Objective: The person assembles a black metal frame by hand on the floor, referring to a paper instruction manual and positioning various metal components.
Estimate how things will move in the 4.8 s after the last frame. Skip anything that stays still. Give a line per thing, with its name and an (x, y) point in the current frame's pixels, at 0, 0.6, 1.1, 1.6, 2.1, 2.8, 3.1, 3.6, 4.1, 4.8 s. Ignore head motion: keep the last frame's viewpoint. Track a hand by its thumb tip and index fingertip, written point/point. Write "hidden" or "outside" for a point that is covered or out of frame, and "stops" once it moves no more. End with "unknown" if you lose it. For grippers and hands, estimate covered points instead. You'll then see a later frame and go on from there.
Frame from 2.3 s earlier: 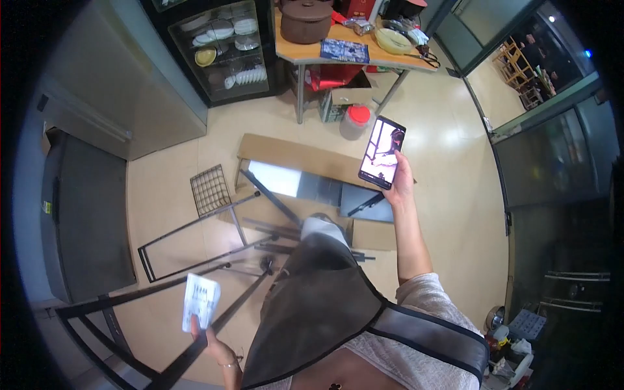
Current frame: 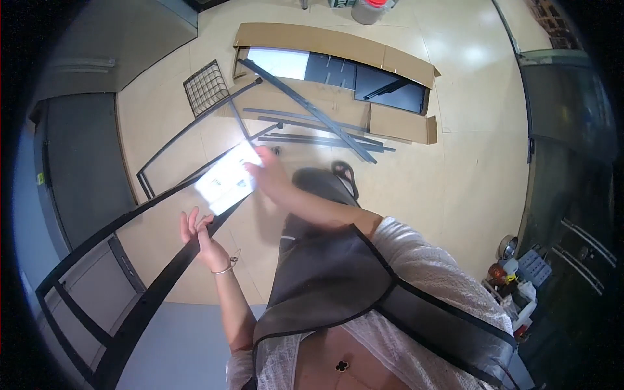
white paper instruction sheet: (228, 177) (327, 184) (317, 188) (314, 182) (311, 175) stops
black metal side frame with casters: (177, 265) (200, 228) (241, 208) (244, 211) (239, 223) (236, 225) (231, 224) (225, 220) stops
left hand: (202, 227)/(188, 213) (221, 200)/(219, 197) (244, 200)/(243, 200) (242, 224)/(241, 210) (237, 231)/(237, 218) (228, 222)/(235, 225) (224, 222)/(231, 225) (219, 219)/(224, 224) stops
right hand: (247, 167)/(249, 155) (346, 183)/(346, 178) (322, 181)/(321, 177) (276, 174)/(272, 164) (266, 191)/(264, 186) (266, 185)/(264, 181) (269, 183)/(265, 178) stops

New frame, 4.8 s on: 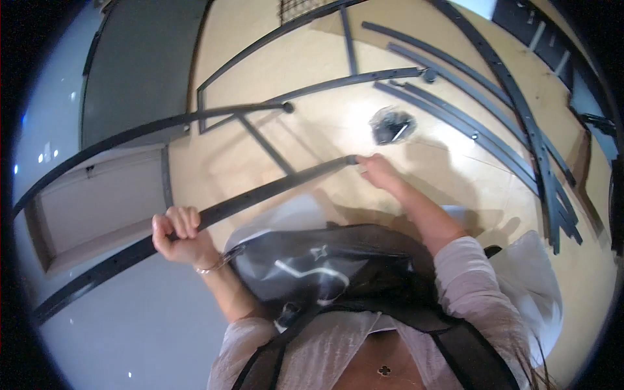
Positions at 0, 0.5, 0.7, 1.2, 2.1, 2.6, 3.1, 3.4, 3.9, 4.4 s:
white paper instruction sheet: (454, 214) (454, 214) (454, 214) (454, 214) (454, 214) (454, 214) (454, 214) (454, 214) (454, 214) (399, 174)
right hand: (363, 176)/(356, 159) (363, 174)/(356, 161) (363, 176)/(355, 161) (361, 175)/(357, 162) (364, 174)/(358, 161) (365, 171)/(358, 159) (361, 173)/(358, 167) (357, 172)/(355, 168) (433, 207)/(419, 196) (427, 154)/(421, 154)

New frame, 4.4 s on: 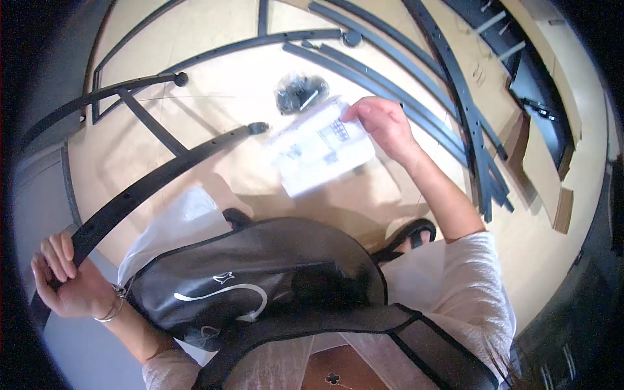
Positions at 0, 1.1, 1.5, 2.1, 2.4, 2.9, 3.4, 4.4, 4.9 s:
white paper instruction sheet: (320, 147) (264, 85) (264, 83) (263, 88) (267, 88) (269, 83) (270, 82) stops
right hand: (355, 123)/(347, 122) (335, 111)/(316, 54) (339, 112)/(316, 55) (342, 114)/(317, 53) (341, 113)/(321, 49) (343, 109)/(329, 43) (344, 108)/(326, 41) (340, 106)/(329, 37) (339, 106)/(328, 37)

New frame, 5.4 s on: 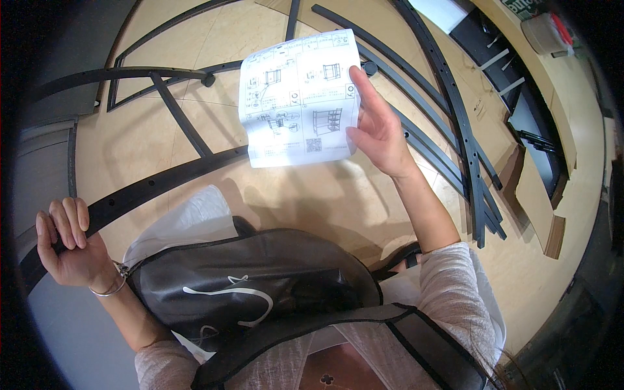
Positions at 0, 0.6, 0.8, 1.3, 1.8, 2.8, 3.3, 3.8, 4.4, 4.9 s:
white paper instruction sheet: (298, 98) (300, 97) (302, 106) (302, 137) (319, 168) stops
pair of long black bars with holes: (446, 80) (446, 80) (446, 80) (446, 80) (446, 80) (472, 96) (486, 110) stops
black metal crossbar: (421, 147) (421, 147) (421, 147) (421, 147) (421, 147) (421, 147) (423, 143) (409, 155) (406, 149) (406, 149)
right hand: (354, 132)/(354, 72) (356, 131)/(355, 70) (359, 132)/(355, 71) (364, 137)/(355, 75) (354, 146)/(349, 133) (453, 117)/(459, 111) (385, 127)/(386, 121) (372, 138)/(382, 128) outside (314, 119)/(312, 120)

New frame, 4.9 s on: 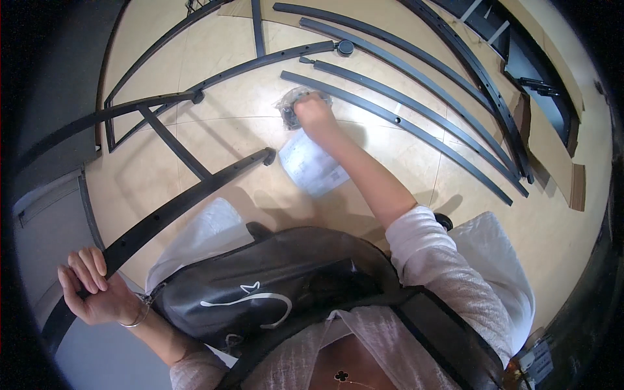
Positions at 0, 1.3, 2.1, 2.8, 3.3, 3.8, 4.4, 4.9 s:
black metal side frame with casters: (114, 256) (53, 284) (82, 190) (88, 55) (65, 126) (57, 202) (59, 229) (61, 235)
small black screw: hidden hidden (262, 133) (268, 147) (261, 158) (254, 168) (251, 166) (250, 163)
left hand: (64, 275)/(82, 292) (72, 234)/(86, 244) (113, 165)/(121, 183) (128, 41)/(126, 63) (100, 94)/(101, 127) (84, 163)/(95, 189) (78, 188)/(95, 210) (85, 190)/(98, 214)
right hand: (303, 111)/(302, 112) (303, 101)/(301, 99) (271, 134)/(267, 137) (273, 152)/(270, 156) (257, 174)/(255, 178) (249, 174)/(250, 175) (248, 171)/(249, 181) (251, 162)/(246, 165)

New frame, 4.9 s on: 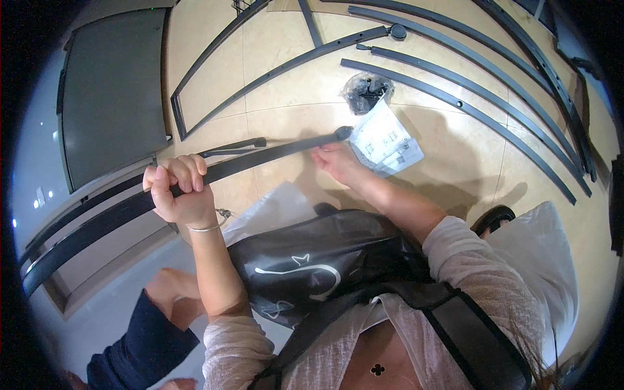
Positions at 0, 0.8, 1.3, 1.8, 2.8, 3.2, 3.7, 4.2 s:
black metal side frame with casters: (135, 205) (143, 207) (150, 222) (195, 198) (174, 205) (155, 213) (153, 213) (150, 210)
small black screw: (319, 147) hidden hidden hidden hidden (326, 133) (341, 111) (301, 101)
left hand: (159, 170)/(171, 189) (147, 177)/(159, 194) (151, 192)/(164, 208) (134, 220)/(149, 231) (125, 235)/(139, 244) (110, 240)/(128, 251) stops
right hand: (319, 146)/(315, 149) (320, 149)/(323, 130) (324, 147)/(325, 127) (327, 142)/(329, 119) (324, 119)/(329, 90) (337, 135)/(334, 126) (349, 115)/(346, 115) (307, 109)/(303, 114)

